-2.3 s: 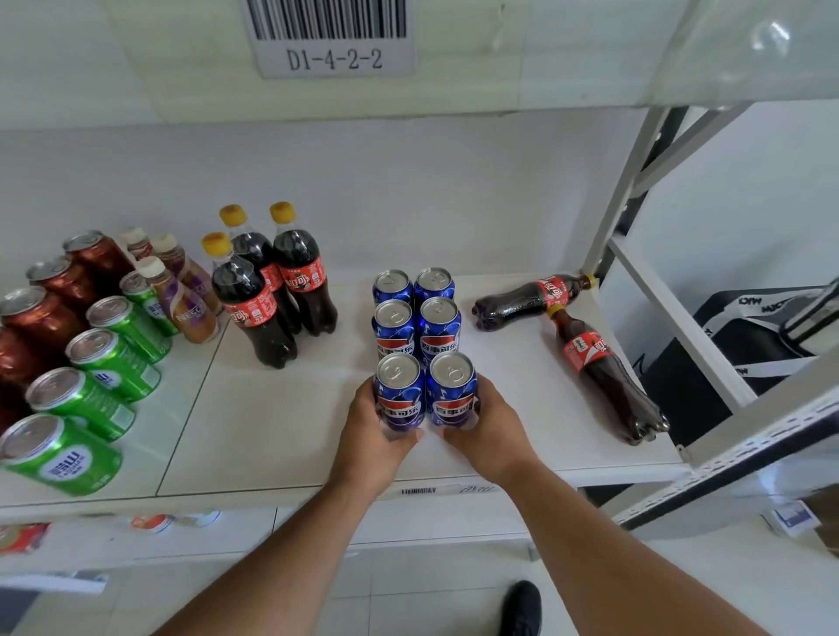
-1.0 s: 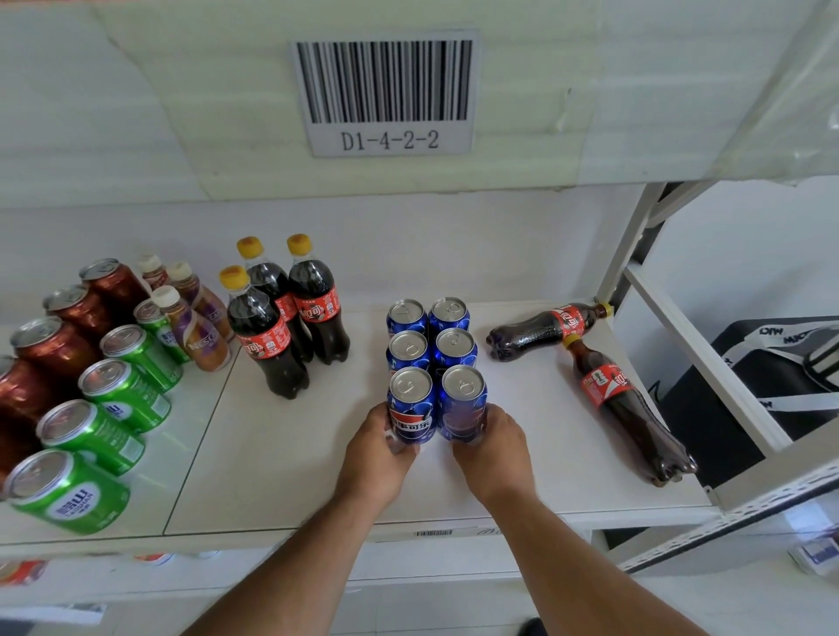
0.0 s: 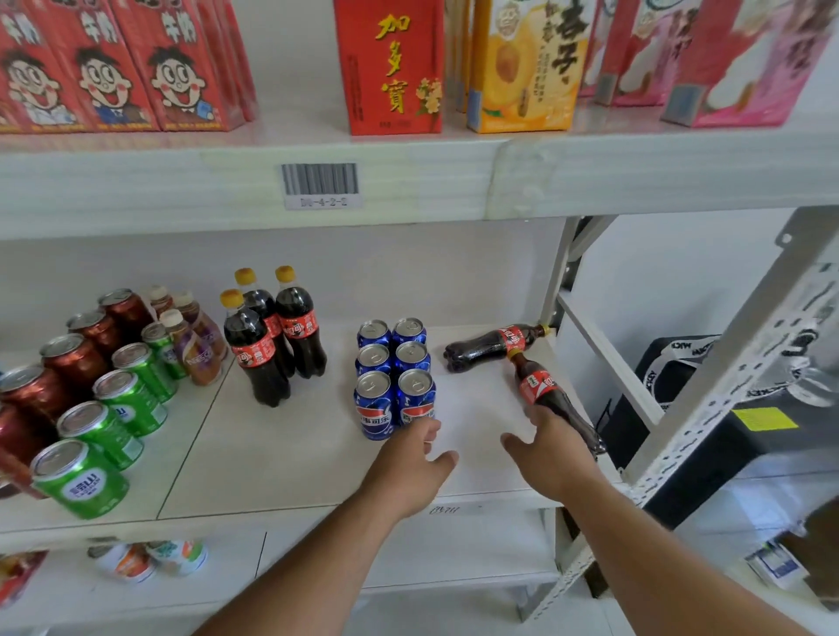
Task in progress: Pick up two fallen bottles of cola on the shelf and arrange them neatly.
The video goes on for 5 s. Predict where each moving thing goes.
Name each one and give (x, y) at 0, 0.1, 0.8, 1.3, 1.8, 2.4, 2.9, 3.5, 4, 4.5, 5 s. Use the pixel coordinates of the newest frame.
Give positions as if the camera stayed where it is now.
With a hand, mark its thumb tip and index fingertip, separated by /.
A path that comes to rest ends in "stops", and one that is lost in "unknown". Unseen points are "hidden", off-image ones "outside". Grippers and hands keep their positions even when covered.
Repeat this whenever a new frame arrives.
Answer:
cola bottle with yellow cap: (494, 346) (494, 346) (494, 346) (501, 343) (493, 362) (489, 410) (487, 405) (460, 444) (304, 454) (209, 419) (235, 398)
cola bottle with yellow cap: (549, 397) (549, 397) (549, 397) (548, 402) (557, 413) (562, 421) (557, 417) (553, 434) (419, 432) (272, 397) (282, 374)
left hand: (454, 448)/(436, 415) (477, 440)/(459, 407) (501, 370)/(483, 342) (483, 358)/(474, 338) (486, 393)/(468, 364) (511, 423)/(477, 393) (513, 414)/(481, 390) (500, 462)/(453, 421) (344, 472)/(292, 440) (229, 441)/(193, 410) (249, 420)/(219, 388)
right hand: (504, 429)/(526, 403) (529, 426)/(546, 402) (564, 407)/(579, 394) (546, 404)/(570, 399) (555, 424)/(576, 418) (550, 425)/(573, 424) (537, 422)/(561, 420) (530, 458)/(536, 445) (401, 468)/(408, 434) (260, 427)/(278, 402) (279, 406)/(281, 399)

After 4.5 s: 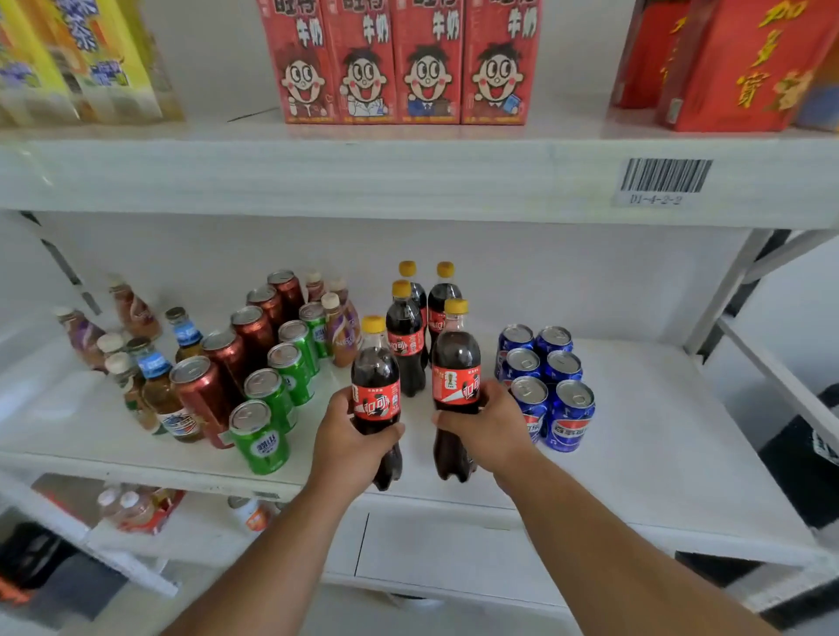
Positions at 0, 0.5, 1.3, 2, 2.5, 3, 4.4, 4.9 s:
cola bottle with yellow cap: (378, 401) (390, 382) (397, 388) (399, 390) (398, 389) (398, 388) (401, 389) (406, 382)
cola bottle with yellow cap: (456, 389) (447, 368) (448, 373) (447, 354) (443, 343) stops
left hand: (402, 426)/(368, 390) (408, 408)/(383, 372) (419, 422)/(394, 383) (411, 431)/(395, 395) (412, 429)/(396, 392) (412, 427)/(398, 393) (383, 418)/(393, 403) (387, 410)/(400, 397)
right hand: (437, 417)/(456, 395) (437, 398)/(440, 392) (431, 403)/(455, 375) (440, 388)/(454, 370) (437, 377)/(451, 361) (437, 373)/(452, 358) (419, 420)/(426, 408) (423, 410)/(410, 400)

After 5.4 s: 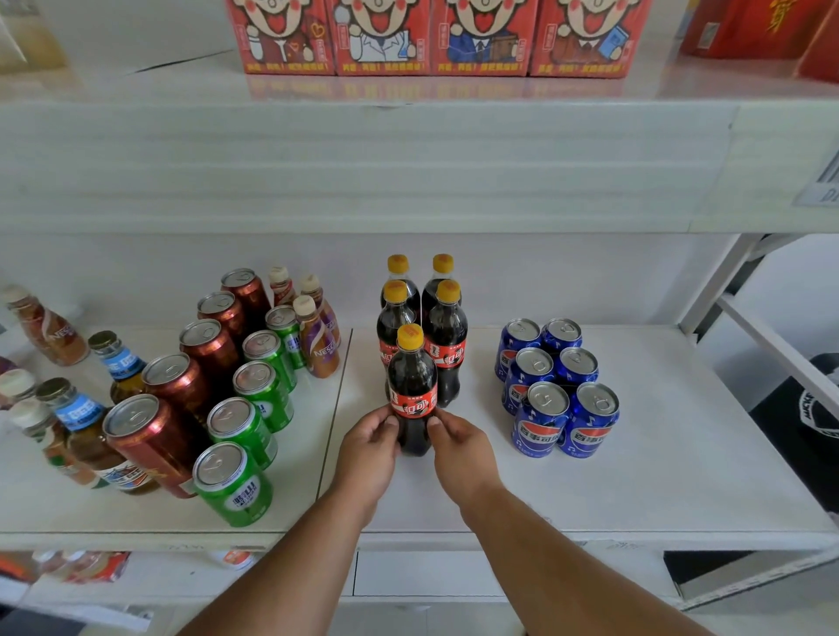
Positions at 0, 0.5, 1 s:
cola bottle with yellow cap: (413, 391) (418, 379) (418, 374)
left hand: (394, 421)/(404, 405) (398, 409)/(406, 391) (402, 400)/(413, 382)
right hand: (438, 419)/(422, 406) (439, 408)/(432, 395) (439, 403)/(433, 391)

